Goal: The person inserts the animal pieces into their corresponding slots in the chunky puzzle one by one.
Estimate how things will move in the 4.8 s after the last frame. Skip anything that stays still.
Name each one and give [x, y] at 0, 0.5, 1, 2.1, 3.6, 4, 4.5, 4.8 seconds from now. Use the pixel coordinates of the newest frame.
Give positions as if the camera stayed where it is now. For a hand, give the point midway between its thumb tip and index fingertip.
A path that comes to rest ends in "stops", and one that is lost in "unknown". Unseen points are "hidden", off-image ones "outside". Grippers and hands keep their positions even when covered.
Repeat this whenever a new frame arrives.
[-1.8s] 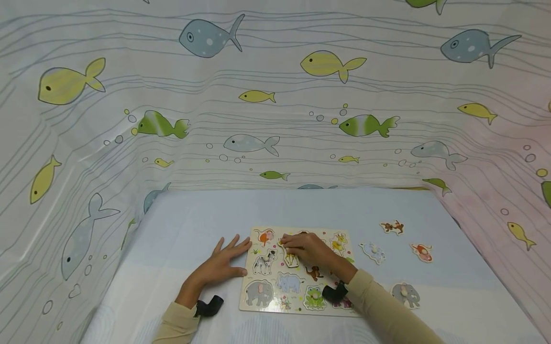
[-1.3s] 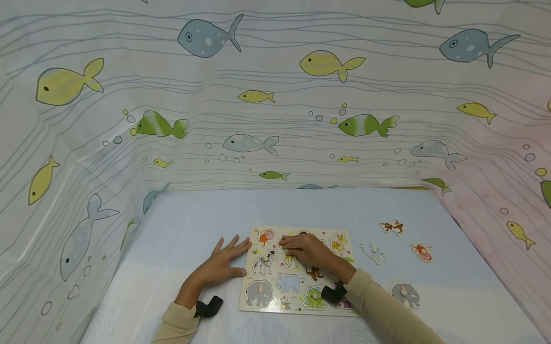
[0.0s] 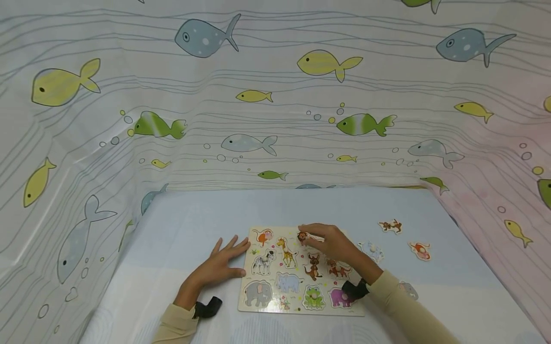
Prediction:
light blue animal puzzle piece: [372, 250] [372, 250] [372, 250] [371, 251] [337, 259] [316, 268] [289, 278] [286, 278]
right hand: [298, 238] [342, 233] [372, 240] [366, 249] [335, 261] [310, 268] [285, 273] [278, 275]

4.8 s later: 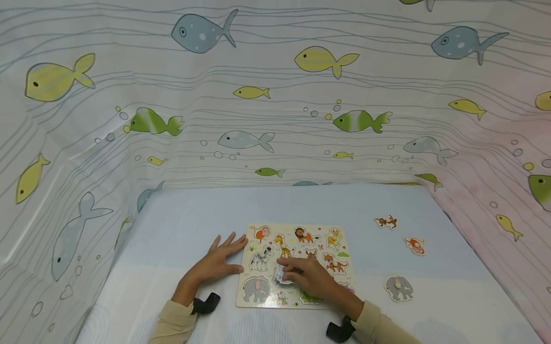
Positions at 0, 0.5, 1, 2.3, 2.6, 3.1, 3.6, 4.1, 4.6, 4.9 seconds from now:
brown kangaroo puzzle piece: [387, 222] [387, 222] [387, 222] [387, 222] [387, 222] [387, 222] [387, 222] [385, 222] [384, 213] [375, 219]
right hand: [275, 271] [274, 280] [274, 282] [368, 224] [393, 220] [388, 216] [383, 220] [381, 220] [380, 215] [369, 219]

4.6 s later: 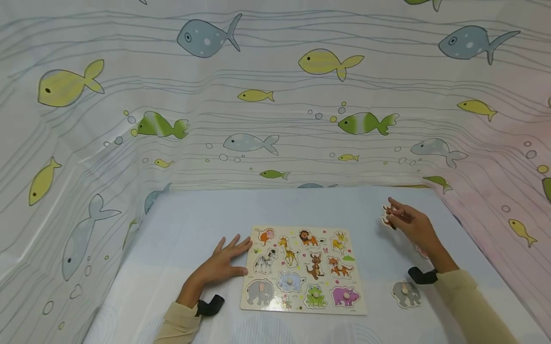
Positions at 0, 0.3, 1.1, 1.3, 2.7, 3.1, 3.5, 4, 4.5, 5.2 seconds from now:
brown kangaroo puzzle piece: [389, 216] [380, 222] [334, 252] [325, 258] [316, 264] stops
right hand: [386, 218] [374, 222] [327, 257] [319, 260] [307, 266] [306, 266] [307, 264] [350, 253] [403, 279] [398, 290]

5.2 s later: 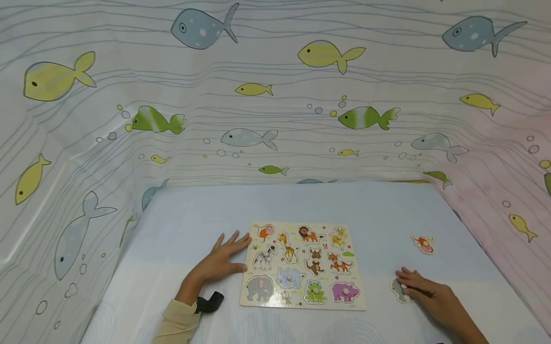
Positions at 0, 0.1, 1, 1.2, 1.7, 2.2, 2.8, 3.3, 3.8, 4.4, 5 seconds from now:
gray elephant puzzle piece: [403, 289] [403, 289] [357, 281] [336, 277] [286, 279] [263, 279] [256, 289] stops
right hand: [398, 287] [398, 286] [351, 279] [328, 275] [279, 277] [254, 278] [247, 290] [245, 290] [245, 289] [265, 267] [391, 231]

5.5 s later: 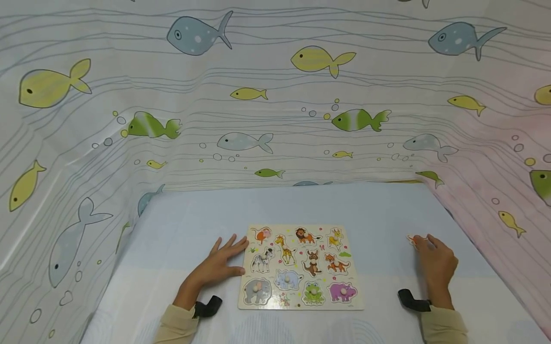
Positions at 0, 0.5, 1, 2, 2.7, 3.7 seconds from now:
orange monkey puzzle piece: [415, 242] [416, 241] [410, 234] [297, 218] [261, 229] [259, 235]
right hand: [422, 236] [417, 241] [411, 232] [292, 217] [256, 227] [253, 233]

